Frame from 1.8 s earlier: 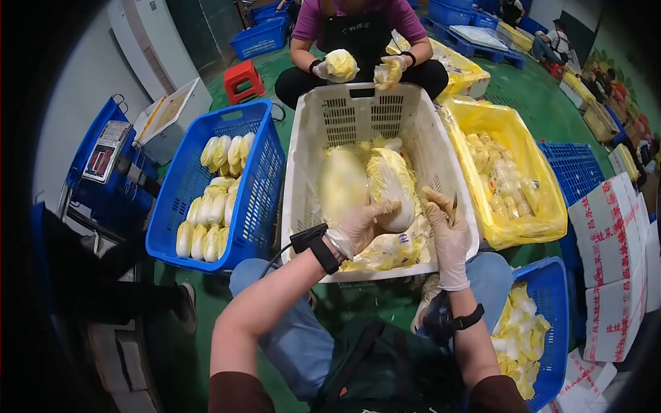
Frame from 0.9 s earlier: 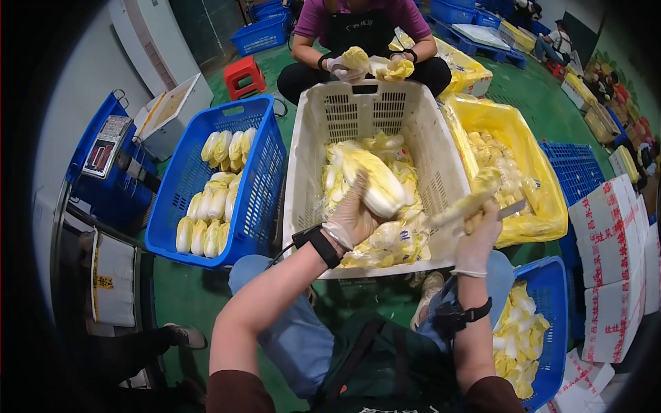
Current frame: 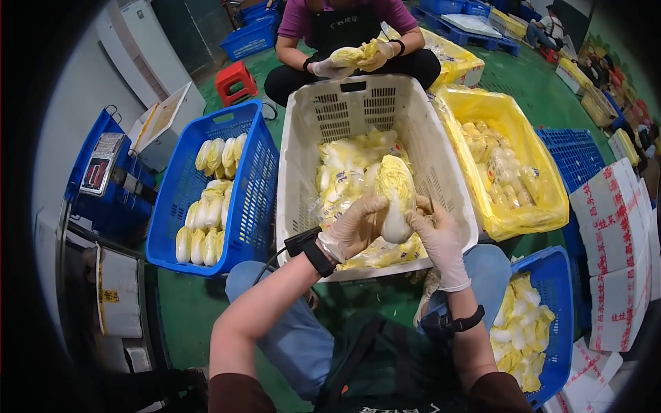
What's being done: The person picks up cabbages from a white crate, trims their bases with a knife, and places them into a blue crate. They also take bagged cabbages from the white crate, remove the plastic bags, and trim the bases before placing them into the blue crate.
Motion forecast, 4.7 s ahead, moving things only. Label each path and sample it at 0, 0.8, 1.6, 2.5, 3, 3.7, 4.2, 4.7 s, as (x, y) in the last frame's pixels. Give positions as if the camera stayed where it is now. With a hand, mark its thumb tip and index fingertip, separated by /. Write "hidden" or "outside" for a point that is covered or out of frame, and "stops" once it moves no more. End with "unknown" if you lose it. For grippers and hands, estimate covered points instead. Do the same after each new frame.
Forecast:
pale yellow napa cabbage: (396, 198) (393, 220) (381, 193) (363, 190) (381, 193) (378, 192) (390, 200) (372, 195)
small knife: hidden hidden hidden hidden (408, 213) (424, 207) (411, 210) (422, 206)
left hand: (387, 200)/(398, 188) (401, 237)/(399, 199) (374, 196)/(386, 182) (333, 170)/(374, 169) (366, 184)/(388, 180) (358, 188)/(387, 181) (371, 192)/(395, 191) (348, 190)/(380, 182)
right hand: (409, 212)/(413, 200) (409, 215)/(412, 201) (439, 207)/(443, 185) (572, 236)/(572, 206) (415, 222)/(426, 187) (424, 214)/(434, 186) (411, 218)/(427, 188) (421, 214)/(434, 184)

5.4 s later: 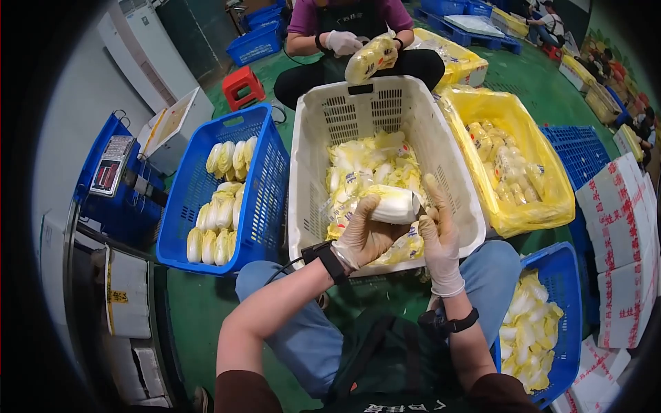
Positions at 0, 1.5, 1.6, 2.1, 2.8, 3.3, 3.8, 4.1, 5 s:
pale yellow napa cabbage: (390, 204) (249, 176) (254, 175) hidden hidden hidden hidden hidden hidden
small knife: (420, 206) (374, 241) (377, 240) (382, 240) (565, 226) hidden hidden hidden hidden
left hand: (372, 195)/(399, 189) (243, 169)/(238, 183) (251, 175)/(243, 186) (246, 153)/(240, 146) (399, 231)/(409, 210) (367, 245)/(374, 228) (386, 234)/(388, 213) (378, 233)/(378, 213) (368, 243)/(371, 223)
right hand: (424, 216)/(434, 186) (378, 244)/(370, 228) (380, 245)/(374, 230) (387, 242)/(380, 228) (565, 227)/(553, 208) (538, 193)/(536, 189) (490, 184)/(496, 181) (485, 187)/(487, 185) (489, 185)/(492, 185)

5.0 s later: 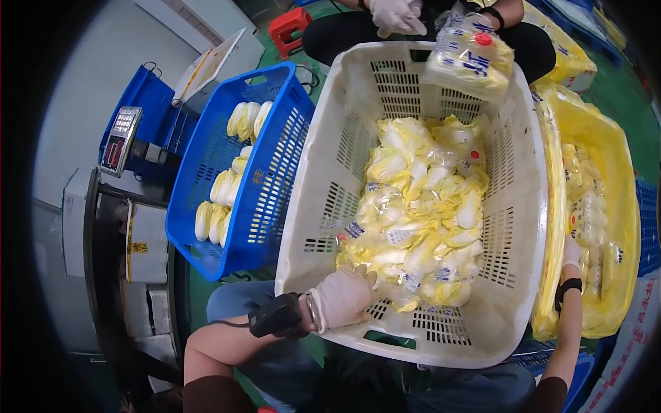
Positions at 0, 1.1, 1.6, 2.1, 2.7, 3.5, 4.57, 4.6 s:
small knife: hidden hidden (597, 304) (417, 303) (406, 294) (377, 297) (436, 281) (437, 282)
clear printed plastic cabbage bag: hidden (615, 276) (340, 393) (292, 246) (320, 273) (332, 262) (370, 263) (372, 265)
left hand: (367, 314)/(381, 288) (414, 334)/(440, 273) (322, 407)/(373, 344) (268, 243)/(270, 203) (297, 279)/(291, 225) (296, 264)/(300, 222) (304, 247)/(360, 250) (301, 247)/(358, 252)
right hand: (559, 237)/(562, 237) (643, 272)/(654, 248) (337, 394)/(354, 349) (410, 324)/(409, 308) (399, 309)/(404, 313) (373, 307)/(381, 308) (436, 289)/(438, 277) (437, 290)/(438, 277)

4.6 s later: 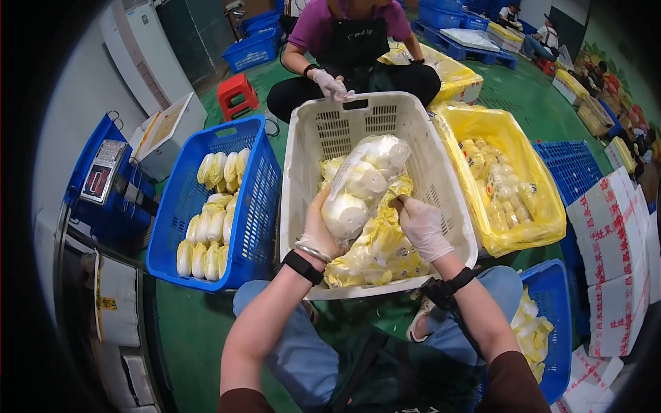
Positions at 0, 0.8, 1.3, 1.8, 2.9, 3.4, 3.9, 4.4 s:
small knife: (399, 199) (437, 183) (461, 173) (452, 167) hidden (440, 187) hidden hidden
clear printed plastic cabbage bag: (365, 186) (386, 203) (389, 233) (391, 239) (372, 275) (375, 222) (327, 213) (338, 220)
pale yellow napa cabbage: (366, 181) (387, 202) (401, 226) (405, 222) (410, 224) (394, 218) (376, 211) (379, 230)
pale yellow napa cabbage: (346, 214) (359, 231) (366, 247) (375, 251) (377, 279) (378, 220) (327, 213) (338, 220)
pale yellow napa cabbage: (387, 154) (412, 181) (430, 188) (379, 196) hidden hidden hidden hidden
left hand: (326, 184)/(355, 185) (347, 194)/(374, 197) (369, 213)/(390, 217) (372, 224)/(395, 241) (386, 281)/(408, 265) (376, 205)/(389, 203) (343, 189)/(367, 190) (363, 210)/(375, 213)
right hand: (401, 202)/(398, 198) (407, 203)/(429, 155) (449, 165)/(439, 171) (438, 168)/(418, 174) (406, 195)/(399, 201) (423, 186)/(416, 186) (370, 234)/(388, 205) (372, 244)/(384, 203)

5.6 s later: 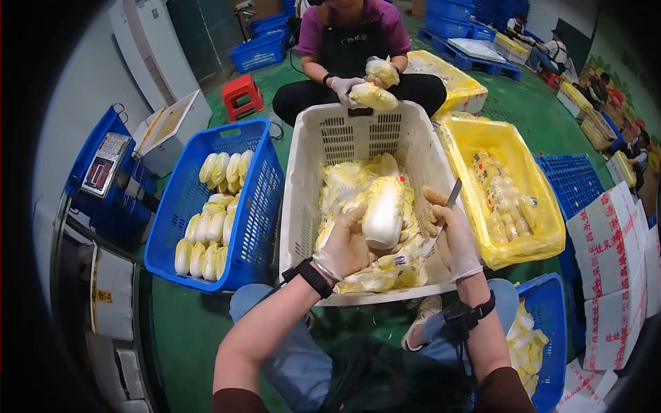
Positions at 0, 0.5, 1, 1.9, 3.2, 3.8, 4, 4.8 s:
small knife: (452, 198) (447, 197) (461, 198) hidden hidden (453, 221) (454, 214) (440, 214)
pale yellow napa cabbage: (383, 212) (401, 230) (388, 217) (386, 215) (379, 208) (373, 207) (385, 215) (394, 203)
left hand: (367, 205)/(390, 206) (379, 212)/(398, 213) (363, 202)/(385, 205) (388, 225)/(388, 210) (369, 208)/(382, 201) (351, 200)/(382, 197) (357, 200)/(393, 204) (354, 201)/(380, 195)
right hand: (436, 200)/(425, 191) (425, 202)/(419, 201) (442, 204)/(438, 206) (397, 225)/(402, 220) (402, 226)/(404, 209) (417, 220)/(417, 212) (426, 213)/(429, 200) (406, 222)/(416, 200)

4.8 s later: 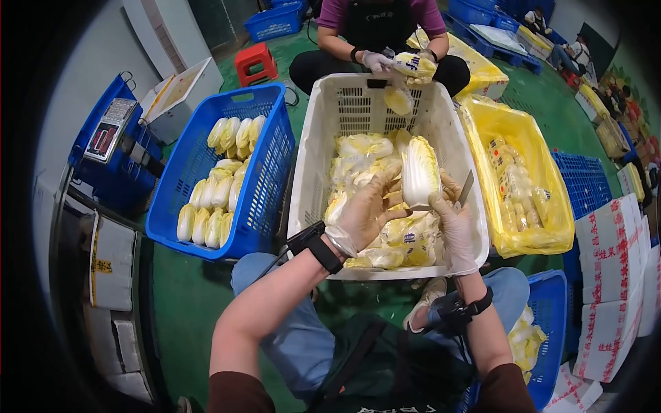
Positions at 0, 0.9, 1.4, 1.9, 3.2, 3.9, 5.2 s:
small knife: (465, 191) (386, 204) (373, 224) (364, 236) (494, 235) (478, 223) hidden
clear printed plastic cabbage bag: hidden hidden hidden hidden (365, 229) (369, 185) (431, 218)
pale yellow napa cabbage: (420, 173) (359, 188) (250, 157) (189, 165) (221, 158) stops
pale yellow napa cabbage: hidden hidden hidden hidden hidden (375, 197) (379, 218)
left hand: (379, 168)/(404, 166) (352, 177)/(370, 173) (244, 154)/(266, 136) (196, 160)/(185, 154) (378, 223)/(377, 213) (368, 178)/(386, 187) (379, 196)/(388, 209)
right hand: (430, 196)/(440, 174) (393, 212)/(407, 179) (426, 202)/(422, 192) (367, 243)/(367, 231) (478, 238)/(469, 224) (462, 231)/(454, 220) (479, 181)/(496, 165)

